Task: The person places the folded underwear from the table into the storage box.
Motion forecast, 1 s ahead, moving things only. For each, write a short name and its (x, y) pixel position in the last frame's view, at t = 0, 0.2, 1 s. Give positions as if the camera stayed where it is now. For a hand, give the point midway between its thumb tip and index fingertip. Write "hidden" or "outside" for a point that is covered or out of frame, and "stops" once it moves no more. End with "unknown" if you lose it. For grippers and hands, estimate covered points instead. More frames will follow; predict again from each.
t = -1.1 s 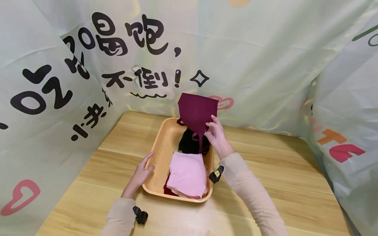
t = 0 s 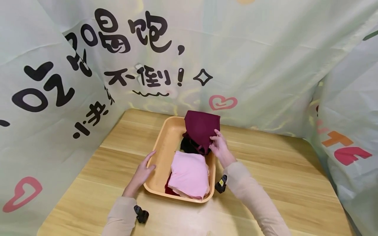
folded maroon underwear: (202, 127) (200, 131) (197, 134)

